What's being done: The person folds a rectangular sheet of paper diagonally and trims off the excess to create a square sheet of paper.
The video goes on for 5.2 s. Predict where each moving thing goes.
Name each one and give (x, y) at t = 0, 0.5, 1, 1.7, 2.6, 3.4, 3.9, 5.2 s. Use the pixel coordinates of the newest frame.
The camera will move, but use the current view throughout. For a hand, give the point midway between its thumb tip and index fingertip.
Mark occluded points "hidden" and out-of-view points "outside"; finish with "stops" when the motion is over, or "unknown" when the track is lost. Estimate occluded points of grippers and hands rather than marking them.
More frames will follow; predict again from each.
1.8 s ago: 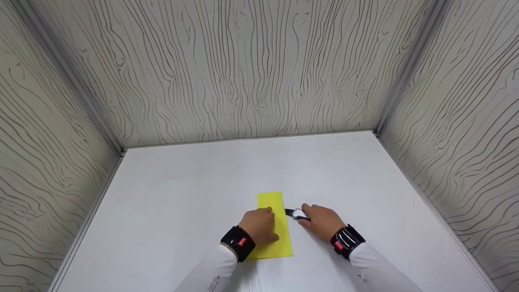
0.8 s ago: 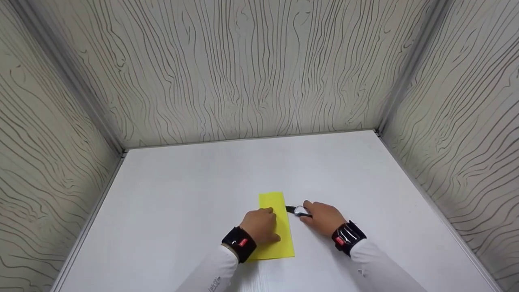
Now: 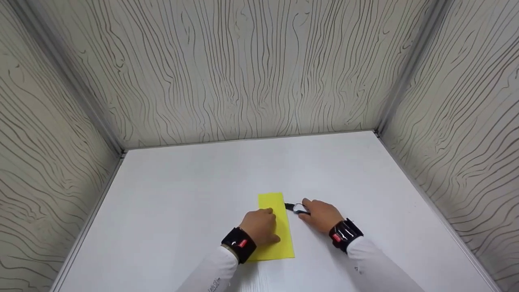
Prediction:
black and yellow utility knife: (301, 209) (301, 208) (299, 208) (299, 211) (298, 207) (297, 204) (297, 203) (334, 190)
left hand: (280, 238) (280, 238) (281, 236) (283, 231) (284, 234) (284, 233) (284, 234) (277, 224)
right hand: (308, 220) (308, 219) (306, 218) (306, 222) (306, 218) (304, 215) (304, 214) (345, 202)

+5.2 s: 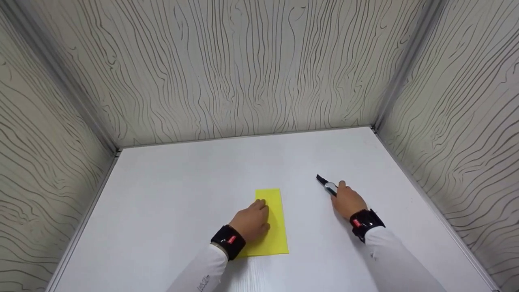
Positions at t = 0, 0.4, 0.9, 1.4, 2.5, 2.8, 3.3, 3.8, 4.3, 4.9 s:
black and yellow utility knife: (331, 187) (349, 180) (353, 182) (357, 183) (365, 193) stops
large yellow paper sheet: (264, 229) (263, 229) (262, 228) (261, 223) (260, 214) (259, 210) (260, 209) (267, 209) stops
narrow yellow paper strip: (272, 221) (271, 221) (271, 220) (271, 215) (272, 205) (273, 203) (275, 203) (296, 200) (312, 197) (321, 197)
left hand: (274, 222) (266, 235) (264, 249) (264, 244) (266, 242) (267, 237) (268, 238) (264, 239) (261, 240) (262, 233)
right hand: (343, 199) (358, 197) (362, 196) (369, 194) (281, 218) (269, 225) (270, 227) (290, 220) (307, 217) (316, 216)

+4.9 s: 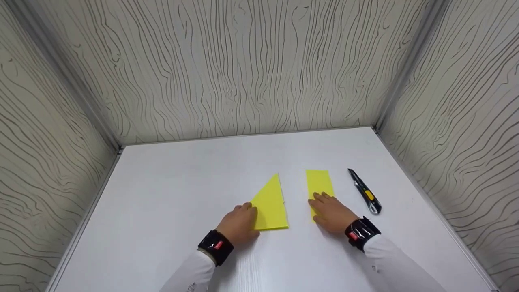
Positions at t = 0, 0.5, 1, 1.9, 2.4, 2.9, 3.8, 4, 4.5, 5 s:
large yellow paper sheet: (271, 208) (272, 208) (276, 206) (279, 204) (280, 201) (280, 199) (279, 194) (277, 195) (274, 204) (270, 206)
left hand: (263, 231) (264, 231) (270, 229) (276, 226) (266, 210) (274, 215) (259, 201) (259, 200) (256, 210) (253, 215)
right hand: (317, 215) (305, 210) (297, 208) (293, 205) (298, 199) (296, 195) (309, 197) (307, 199) (308, 211) (302, 215)

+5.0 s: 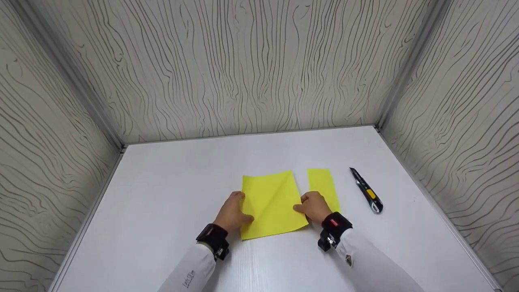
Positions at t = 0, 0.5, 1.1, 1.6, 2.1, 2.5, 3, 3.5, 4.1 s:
left hand: (255, 213) (255, 216) (263, 221) (268, 220) (267, 223) (262, 229) (253, 238) (254, 233) (254, 227)
right hand: (304, 214) (301, 212) (296, 208) (277, 216) (275, 215) (282, 205) (292, 195) (316, 190) (325, 202)

